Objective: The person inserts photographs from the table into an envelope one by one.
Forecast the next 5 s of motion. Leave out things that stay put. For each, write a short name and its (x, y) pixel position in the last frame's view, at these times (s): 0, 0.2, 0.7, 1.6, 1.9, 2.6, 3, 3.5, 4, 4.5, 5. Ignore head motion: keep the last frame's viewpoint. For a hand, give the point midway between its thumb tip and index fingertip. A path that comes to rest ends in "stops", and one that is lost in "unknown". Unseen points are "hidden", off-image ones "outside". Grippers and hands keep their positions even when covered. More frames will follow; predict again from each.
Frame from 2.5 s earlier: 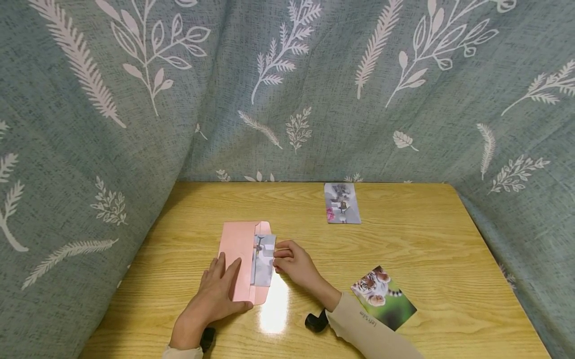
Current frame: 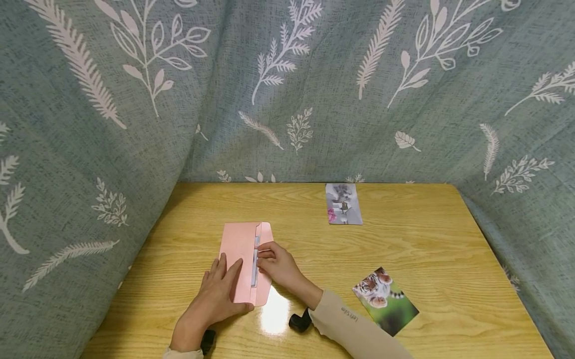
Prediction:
tiger cub photograph: (386, 300) (386, 300) (386, 300) (386, 300) (386, 300) (385, 303) (385, 302) (388, 299) (376, 286) (354, 274) (330, 264)
right hand: (250, 254) (250, 255) (264, 253) (342, 255) (364, 264) (370, 276) (374, 271) (377, 266) (375, 257) (356, 247) (333, 237)

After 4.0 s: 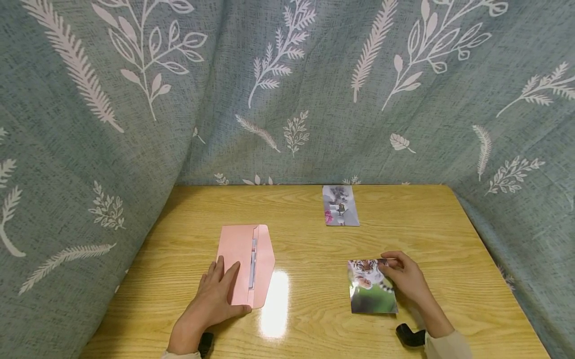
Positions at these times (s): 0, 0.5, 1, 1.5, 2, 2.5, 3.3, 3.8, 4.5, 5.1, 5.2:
tiger cub photograph: (372, 286) (350, 274) (327, 265) (313, 259) (298, 255) (287, 253) (273, 257) (272, 253) (266, 258) (262, 260) (261, 259)
right hand: (372, 258) (353, 248) (330, 239) (318, 235) (303, 230) (292, 230) (278, 233) (281, 230) (273, 235) (263, 236) (262, 237)

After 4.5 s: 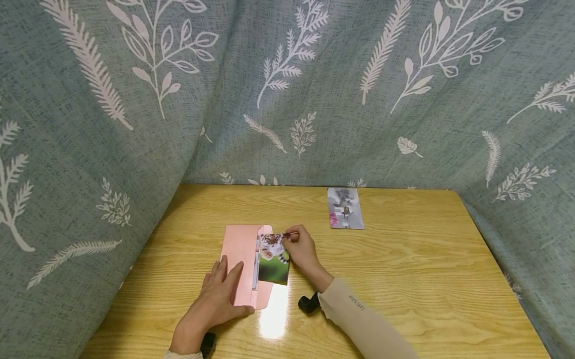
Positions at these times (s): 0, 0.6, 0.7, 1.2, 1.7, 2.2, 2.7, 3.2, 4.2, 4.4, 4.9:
tiger cub photograph: (272, 259) (268, 260) (267, 260) (265, 262) (266, 263) (267, 262) (265, 263) (261, 264) (258, 264) (258, 263) hidden
right hand: (277, 236) (268, 237) (267, 237) (261, 238) (263, 240) (268, 252) (264, 254) (258, 253) (251, 254) (253, 254) (287, 230)

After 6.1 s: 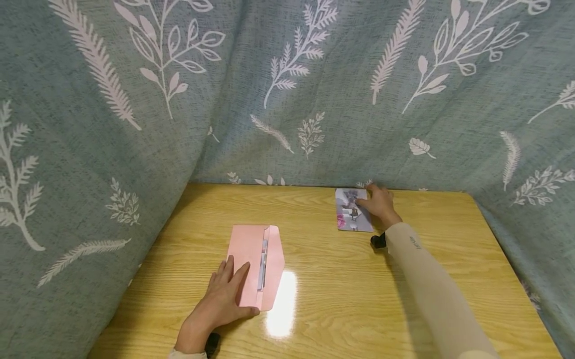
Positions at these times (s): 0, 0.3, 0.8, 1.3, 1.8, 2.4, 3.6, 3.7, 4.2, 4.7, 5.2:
grey photograph with pink flowers: (353, 210) (353, 210) (351, 212) (348, 219) (342, 226) (322, 237) (286, 254) (286, 255) (293, 247) (284, 258) (278, 263)
right hand: (354, 193) (352, 194) (358, 194) (358, 196) (353, 203) (333, 212) (296, 227) (296, 228) (304, 222) (293, 230) (284, 236)

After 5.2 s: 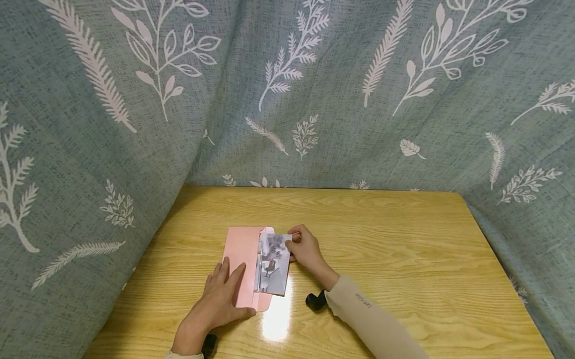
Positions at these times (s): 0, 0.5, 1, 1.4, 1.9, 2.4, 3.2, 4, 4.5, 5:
grey photograph with pink flowers: (274, 263) (269, 265) (266, 266) (264, 268) (263, 269) (264, 269) (264, 269) (260, 267) stops
right hand: (280, 237) (272, 238) (266, 239) (263, 240) (264, 242) (268, 254) (264, 259) (258, 257) (254, 257) (252, 259)

